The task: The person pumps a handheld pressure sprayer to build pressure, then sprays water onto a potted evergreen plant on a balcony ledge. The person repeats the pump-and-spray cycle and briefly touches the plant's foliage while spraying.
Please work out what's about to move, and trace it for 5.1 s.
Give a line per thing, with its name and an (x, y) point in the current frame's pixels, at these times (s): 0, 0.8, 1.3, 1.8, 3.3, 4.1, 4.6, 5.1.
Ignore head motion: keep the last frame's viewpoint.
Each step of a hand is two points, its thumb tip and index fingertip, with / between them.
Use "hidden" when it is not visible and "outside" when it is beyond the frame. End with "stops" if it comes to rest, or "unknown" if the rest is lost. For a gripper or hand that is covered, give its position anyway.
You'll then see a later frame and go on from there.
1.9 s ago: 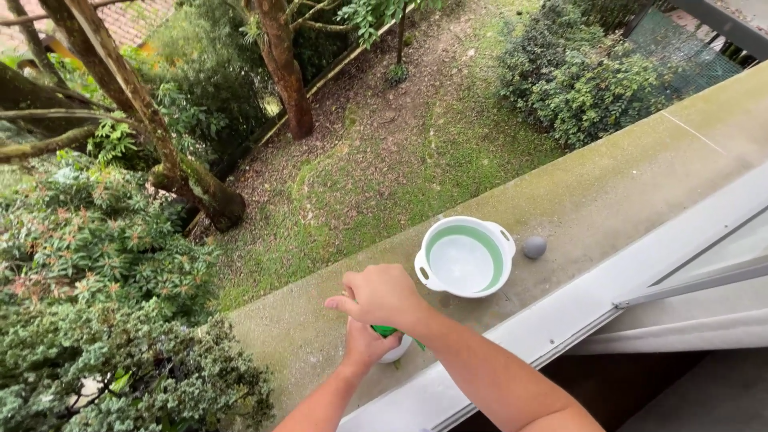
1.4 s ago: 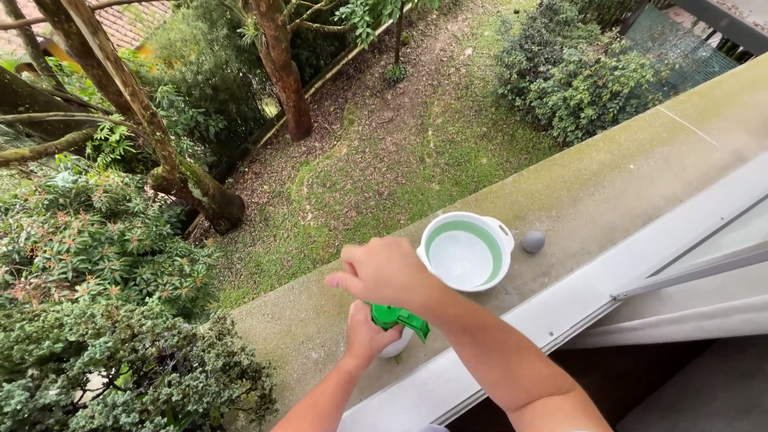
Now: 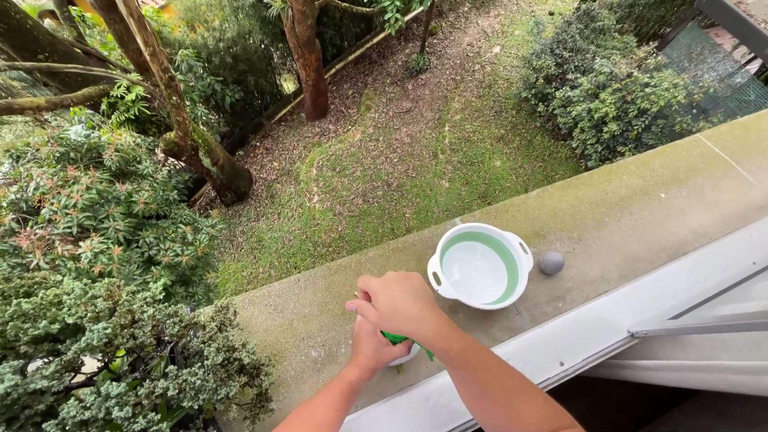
white pump sprayer with green top: (397, 344) (397, 344) (398, 345) (398, 345) (396, 345) (395, 332) (376, 345) outside
left hand: (408, 339)/(397, 308) (407, 339)/(395, 304) (406, 338)/(392, 306) (408, 339)/(392, 303) (411, 340)/(396, 334) (440, 342)/(434, 332) (374, 364)/(380, 381) outside
right hand: (349, 304)/(372, 305) (346, 302)/(372, 302) (348, 313)/(376, 314) (346, 308)/(369, 308) (371, 290)/(375, 293) (447, 340)/(431, 325) (432, 334)/(414, 306) outside

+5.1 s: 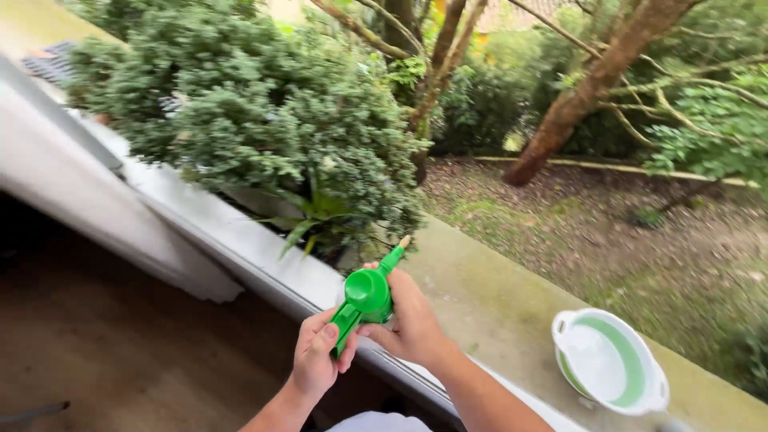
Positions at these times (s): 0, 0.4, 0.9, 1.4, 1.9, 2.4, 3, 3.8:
white pump sprayer with green top: (366, 302) (238, 324) (227, 326) (228, 334) (234, 338) (300, 311) (325, 309) (244, 349)
left hand: (338, 323)/(355, 344) (223, 349)/(234, 363) (213, 345)/(223, 358) (215, 354)/(228, 363) (231, 363)/(250, 369) (322, 328)/(324, 349) (335, 329)/(346, 337) (211, 377)/(230, 386)
right hand: (363, 334)/(371, 270) (225, 345)/(231, 299) (209, 339)/(219, 302) (211, 348)/(220, 311) (234, 352)/(236, 306) (318, 315)/(294, 279) (339, 316)/(318, 282) (228, 364)/(218, 327)

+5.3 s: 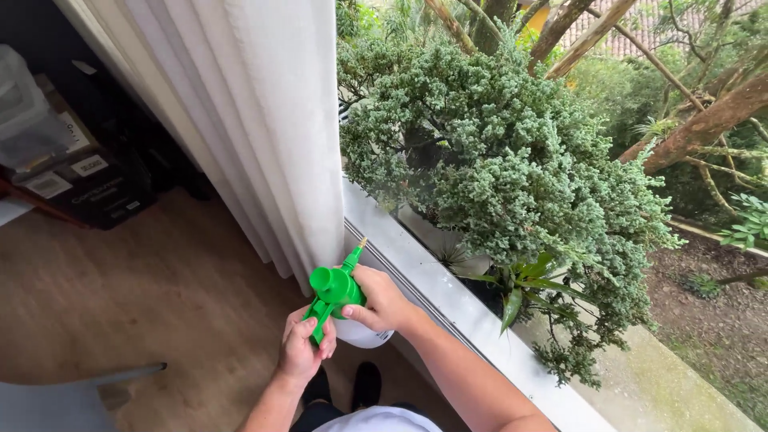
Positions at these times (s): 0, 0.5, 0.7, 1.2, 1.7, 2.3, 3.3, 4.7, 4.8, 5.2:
white pump sprayer with green top: (347, 301) (333, 295) (341, 286) (344, 281) (332, 278) (340, 276) (359, 268) (383, 244) (383, 239) (386, 234)
left hand: (318, 320)/(327, 336) (306, 308)/(316, 328) (314, 303)/(323, 320) (318, 293)/(324, 311) (305, 290)/(310, 310) (312, 283)/(321, 302) (347, 279)/(352, 297) (391, 244)/(398, 271) (388, 242)/(395, 259) (393, 235)/(397, 253)
right hand: (346, 311)/(337, 278) (330, 298)/(325, 274) (338, 292)/(329, 254) (344, 287)/(344, 256) (333, 283)/(330, 257) (339, 275)/(334, 248) (371, 268)/(349, 242) (399, 220)/(376, 221) (399, 214)/(376, 215) (401, 207)/(381, 217)

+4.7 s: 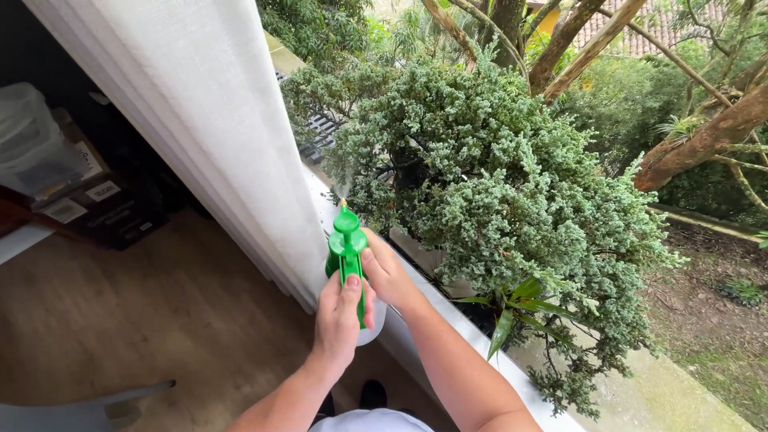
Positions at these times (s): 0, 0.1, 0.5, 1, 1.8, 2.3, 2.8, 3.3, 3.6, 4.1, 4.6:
white pump sprayer with green top: (349, 274) (351, 269) (355, 263) (352, 256) (348, 248) (352, 262) (346, 301) (347, 307) (356, 299) (359, 293) (358, 292)
left hand: (353, 275)/(364, 302) (355, 272)/(363, 288) (360, 264)/(365, 282) (372, 275)/(331, 249) (367, 266)/(359, 245) (370, 291)/(363, 260) (355, 335)/(349, 307) (353, 340)/(348, 309) (360, 328)/(356, 299) (364, 323)/(363, 291) (363, 323)/(365, 292)
right hand: (365, 249)/(348, 249) (366, 242)/(348, 242) (367, 235)/(353, 244) (364, 234)/(350, 235) (362, 228)/(349, 236) (393, 216)/(361, 212) (363, 229)/(351, 237) (374, 234)/(355, 242) (377, 260)/(354, 264) (384, 280)/(358, 275) (384, 279)/(359, 274)

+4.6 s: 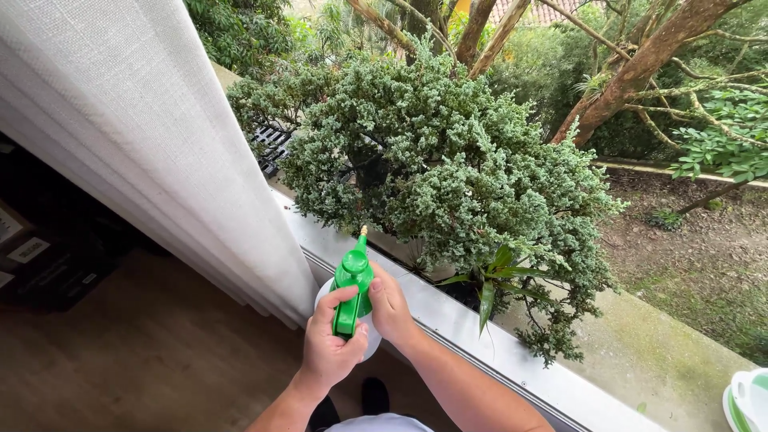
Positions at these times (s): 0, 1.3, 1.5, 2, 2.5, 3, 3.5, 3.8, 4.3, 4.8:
white pump sprayer with green top: (350, 298) (346, 309) (345, 305) (344, 309) (343, 312) (346, 310) (346, 305) (353, 304) (356, 284) (351, 240)
left hand: (361, 326)/(358, 296) (362, 344)/(355, 318) (354, 340)/(345, 311) (359, 344)/(350, 316) (358, 345)/(350, 324) (356, 343)/(347, 317) (352, 341)/(346, 317) (354, 340)/(351, 316) (352, 317)/(359, 271) (366, 249)/(377, 198)
right hand: (375, 280)/(347, 280) (361, 241)/(349, 250) (358, 250)/(340, 257) (352, 242)/(332, 254) (350, 242)/(337, 253) (364, 275)/(341, 277) (360, 314)/(339, 277) (366, 313)/(354, 285) (378, 298)/(356, 243) (430, 210)/(431, 161)

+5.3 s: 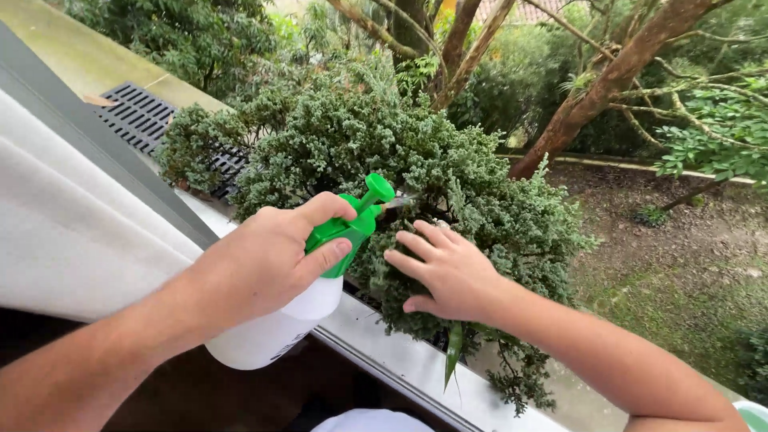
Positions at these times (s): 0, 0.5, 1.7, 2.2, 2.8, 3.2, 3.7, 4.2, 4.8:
white pump sprayer with green top: (306, 270) (295, 265) (272, 281) (271, 277) (267, 275) (261, 282) (255, 286) (258, 297) (280, 325)
left hand: (345, 247)/(348, 224) (323, 260)/(327, 233) (287, 276)/(290, 255) (291, 271)/(289, 252) (296, 259)/(303, 230) (285, 270)/(289, 245) (277, 273)/(291, 237) (274, 288)/(283, 259) (299, 325)/(314, 285)
right hand: (403, 311)/(386, 253) (403, 328)/(388, 268) (403, 328)/(389, 266) (404, 326)/(391, 266) (404, 320)/(392, 261) (403, 322)/(390, 261) (402, 317)/(391, 258) (405, 304)/(400, 236) (416, 284)/(414, 221)

